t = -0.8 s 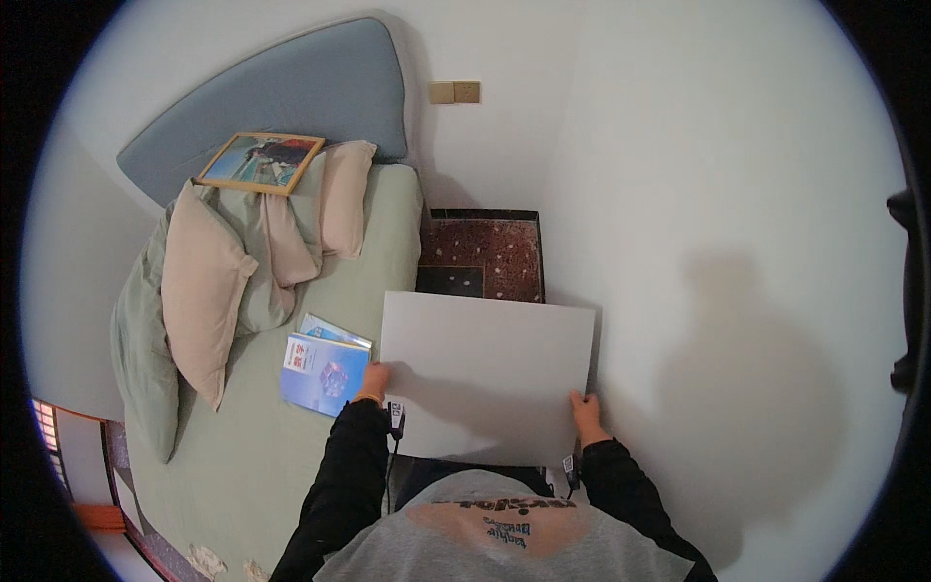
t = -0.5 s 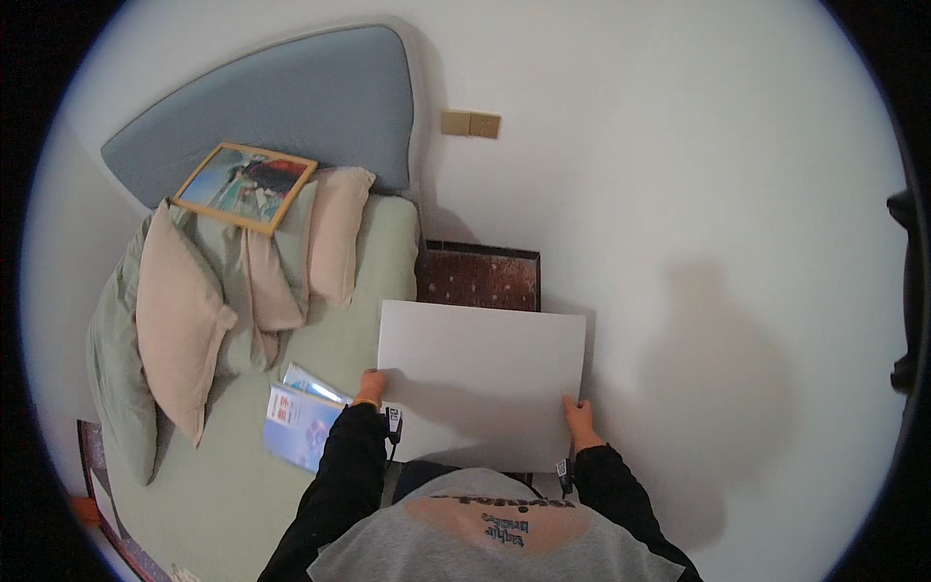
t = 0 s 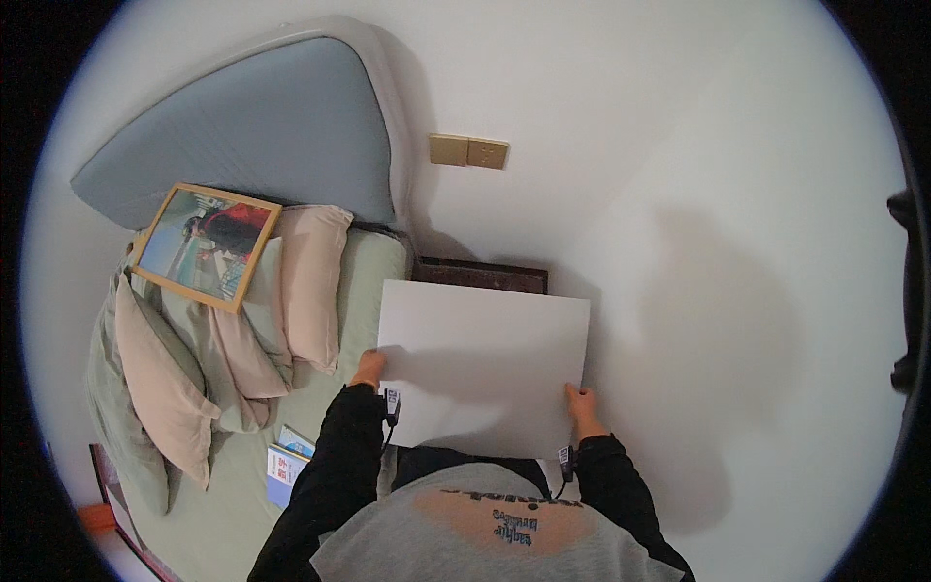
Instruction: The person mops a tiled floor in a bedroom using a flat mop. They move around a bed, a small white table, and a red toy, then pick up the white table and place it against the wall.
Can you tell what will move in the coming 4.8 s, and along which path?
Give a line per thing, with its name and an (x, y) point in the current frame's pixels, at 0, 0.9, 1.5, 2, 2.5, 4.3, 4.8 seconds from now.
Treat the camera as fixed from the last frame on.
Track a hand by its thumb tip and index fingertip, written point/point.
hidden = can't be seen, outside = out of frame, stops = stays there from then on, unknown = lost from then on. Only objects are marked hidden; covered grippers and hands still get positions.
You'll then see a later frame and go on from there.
small white table: (480, 367) (487, 293) (484, 285) stops
left hand: (384, 354)/(383, 350) (403, 295)/(397, 296) (408, 288)/(403, 288) (413, 294)/(401, 293) (413, 364)/(396, 362) (387, 324)/(388, 329) (438, 279)/(439, 274)
right hand: (567, 385)/(580, 390) (563, 316)/(575, 326) (556, 308)/(567, 321) (550, 313)/(560, 322) (553, 271)/(565, 281) (532, 384)/(532, 386) (513, 513)/(514, 514)

